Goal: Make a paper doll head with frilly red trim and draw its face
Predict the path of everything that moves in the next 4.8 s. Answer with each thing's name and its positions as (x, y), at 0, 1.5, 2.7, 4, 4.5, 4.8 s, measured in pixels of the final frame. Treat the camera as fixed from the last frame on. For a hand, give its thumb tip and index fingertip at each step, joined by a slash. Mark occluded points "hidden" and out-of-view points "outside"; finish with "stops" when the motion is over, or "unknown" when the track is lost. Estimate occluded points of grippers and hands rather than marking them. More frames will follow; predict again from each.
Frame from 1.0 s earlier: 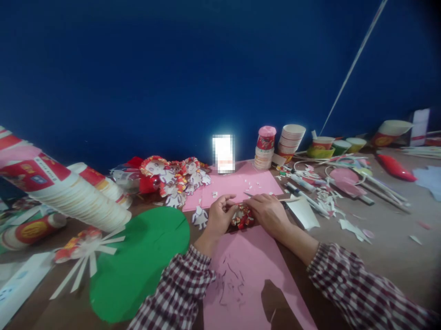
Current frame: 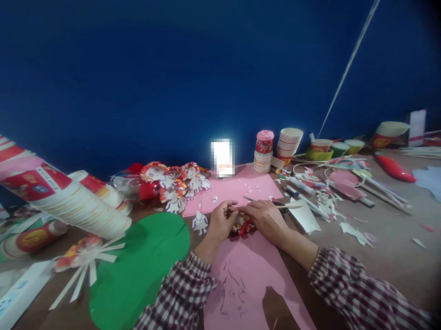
red and white frilly paper doll head: (242, 224) (242, 224) (243, 220) (244, 220) (228, 199) (237, 202)
thin wooden stick: (283, 207) (282, 207) (272, 218) hidden hidden hidden
left hand: (238, 211)/(237, 203) (238, 212)/(239, 204) (237, 210)/(237, 203) (237, 210)/(236, 202) (222, 200)/(215, 193) (230, 204)/(225, 195)
right hand: (247, 213)/(238, 208) (247, 213)/(238, 208) (266, 199)/(259, 197) unknown

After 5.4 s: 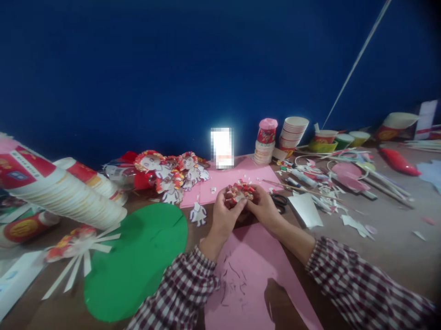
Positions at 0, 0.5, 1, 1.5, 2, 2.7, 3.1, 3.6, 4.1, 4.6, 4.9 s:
left hand: (244, 199)/(231, 187) (237, 196)/(226, 188) (236, 196)/(227, 187) (237, 195)/(231, 186) (236, 195)/(224, 185) (242, 198)/(230, 187) (237, 196)/(228, 186) stops
right hand: (242, 200)/(244, 187) (240, 202)/(242, 196) (242, 197)/(244, 191) (243, 196)/(243, 193) (239, 202)/(239, 196) (242, 204)/(241, 196) (240, 199)/(243, 192) (240, 199)/(244, 191) (240, 200)/(244, 191) (239, 204)/(240, 193) (239, 204)/(240, 194)

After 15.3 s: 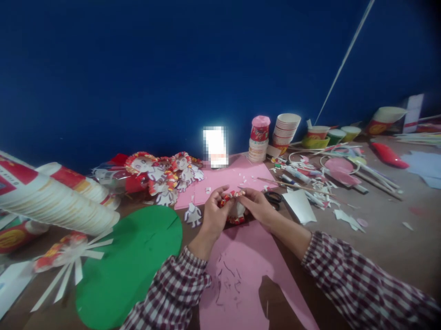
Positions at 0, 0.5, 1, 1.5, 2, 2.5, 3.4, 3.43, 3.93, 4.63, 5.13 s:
left hand: (235, 198)/(228, 186) (237, 200)/(231, 188) (233, 198)/(228, 188) (234, 199)/(229, 188) (235, 196)/(230, 190) (234, 197)/(230, 191) (235, 198)/(232, 193) (235, 198)/(232, 193) (235, 199)/(234, 195) (234, 200)/(234, 195) (226, 192)/(225, 185)

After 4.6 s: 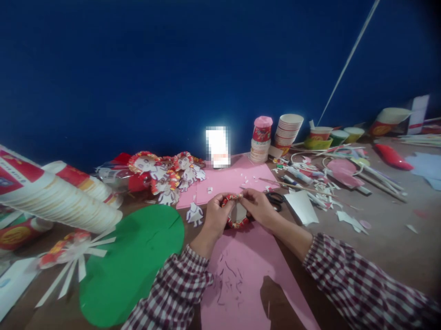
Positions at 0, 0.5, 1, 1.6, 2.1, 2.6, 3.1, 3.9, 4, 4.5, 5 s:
red and white frilly paper doll head: (236, 211) (235, 203) (233, 192) (236, 200) (236, 204) (237, 205) (237, 205) (238, 201) stops
left hand: (235, 200)/(235, 196) (228, 192)/(227, 185) (234, 197)/(225, 186) (235, 197)/(227, 186) (233, 198)/(226, 186) (235, 199)/(229, 188) (235, 199)/(230, 187) (230, 192)/(230, 188) (230, 192)/(229, 188) (230, 195)/(229, 189) (234, 194)/(230, 188)
right hand: (238, 198)/(239, 200) (240, 194)/(242, 192) (238, 196)/(243, 184) (239, 197)/(239, 188) (238, 198)/(239, 190) (238, 197)/(237, 191) (239, 200)/(238, 190) (241, 197)/(240, 188) stops

